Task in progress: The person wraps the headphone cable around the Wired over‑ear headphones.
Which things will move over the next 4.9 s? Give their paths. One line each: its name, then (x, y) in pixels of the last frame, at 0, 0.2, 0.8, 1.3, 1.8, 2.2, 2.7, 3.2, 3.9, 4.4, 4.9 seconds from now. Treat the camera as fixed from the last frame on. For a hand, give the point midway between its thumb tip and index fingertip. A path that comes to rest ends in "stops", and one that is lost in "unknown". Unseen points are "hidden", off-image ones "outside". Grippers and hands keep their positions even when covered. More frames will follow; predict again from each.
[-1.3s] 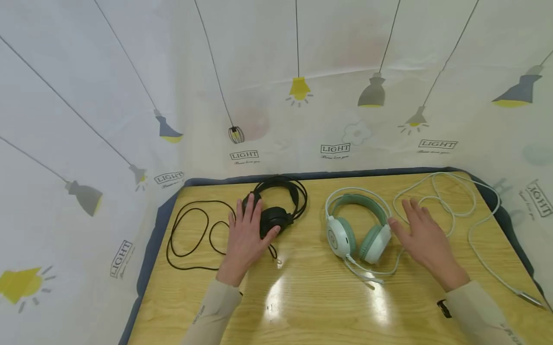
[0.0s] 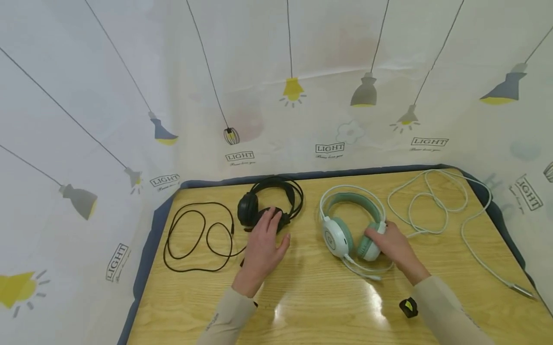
mint green wired over-ear headphones: (353, 226) (354, 225) (345, 208) (336, 216) (333, 229) (337, 227) (335, 231) (335, 228) (332, 220) (323, 220) (312, 216)
left hand: (285, 221) (286, 221) (295, 198) (294, 189) (302, 197) (300, 196) (298, 197) (302, 203) (291, 200) (277, 198) (266, 195)
right hand: (370, 224) (374, 221) (369, 205) (362, 207) (356, 212) (360, 209) (357, 210) (357, 205) (351, 195) (379, 194) unknown

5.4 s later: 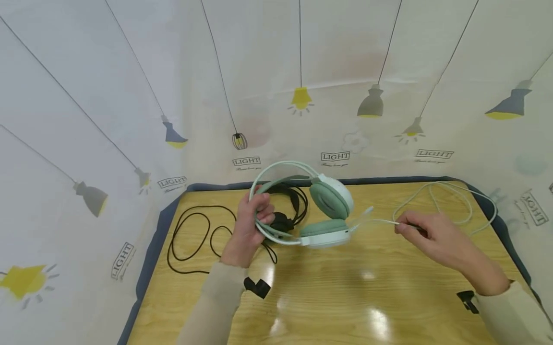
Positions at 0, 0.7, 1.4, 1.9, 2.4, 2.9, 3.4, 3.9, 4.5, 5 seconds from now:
mint green wired over-ear headphones: (305, 206) (282, 186) (292, 183) (313, 204) (323, 226) (328, 242) (335, 259) (323, 214) (314, 204) (313, 182)
left hand: (265, 196) (241, 186) (261, 179) (285, 189) (288, 199) (284, 203) (277, 203) (264, 186) (287, 184) (281, 176)
right hand: (392, 226) (405, 223) (358, 259) (363, 230) (374, 203) (364, 206) (349, 225) (385, 191) (353, 206) (321, 212)

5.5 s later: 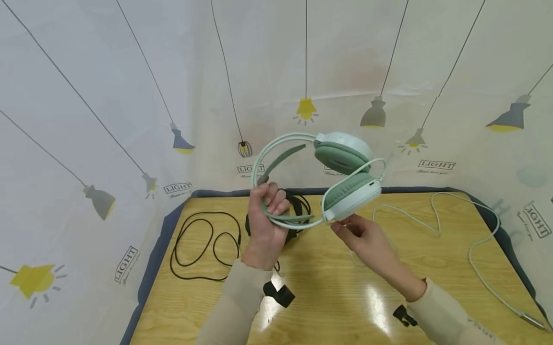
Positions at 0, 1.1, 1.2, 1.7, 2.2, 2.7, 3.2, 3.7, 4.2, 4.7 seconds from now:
mint green wired over-ear headphones: (321, 180) (332, 254) (329, 249) (327, 246) (327, 242) (332, 229) (335, 229) (336, 223) (330, 214) (328, 199)
left hand: (269, 185) (285, 205) (288, 208) (296, 210) (297, 209) (299, 198) (310, 210) (306, 199) (297, 196) (289, 188)

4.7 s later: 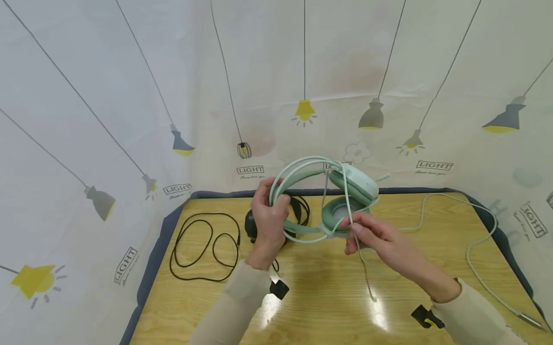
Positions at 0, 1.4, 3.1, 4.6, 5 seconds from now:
mint green wired over-ear headphones: (327, 199) (336, 199) (313, 247) (321, 258) (320, 246)
left hand: (287, 189) (283, 184) (271, 205) (292, 218) (290, 212)
right hand: (346, 223) (330, 254) unknown

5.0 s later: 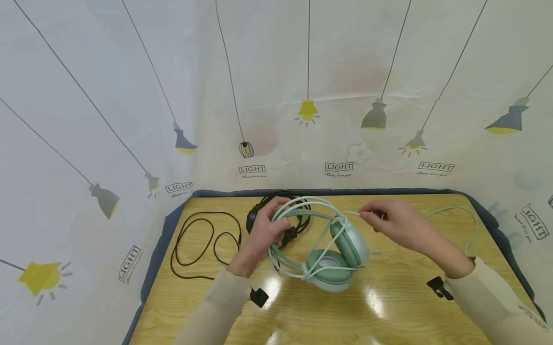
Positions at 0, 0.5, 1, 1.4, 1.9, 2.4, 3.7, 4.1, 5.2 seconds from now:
mint green wired over-ear headphones: (321, 245) (321, 234) (321, 229) (325, 219) (324, 210) (327, 206) (333, 201) (331, 203) (335, 235)
left hand: (293, 212) (290, 206) (292, 204) (290, 201) (282, 199) (280, 196) (280, 190) (278, 189) (281, 201)
right hand: (356, 214) (354, 216) (352, 221) (346, 220) (332, 223) (324, 235) (326, 251) (330, 260) unknown

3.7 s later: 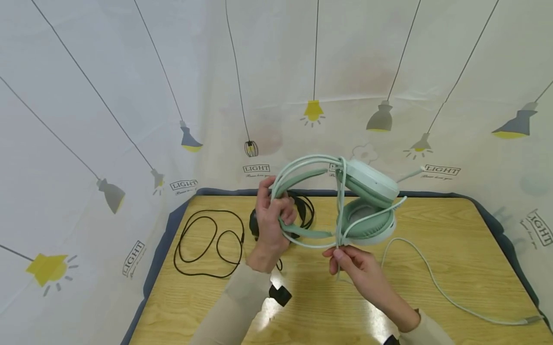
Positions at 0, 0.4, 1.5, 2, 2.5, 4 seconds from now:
mint green wired over-ear headphones: (338, 201) (335, 203) (339, 235) (339, 261) (339, 273) (326, 261)
left hand: (285, 189) (283, 188) (285, 200) (293, 211) (301, 222) (307, 220)

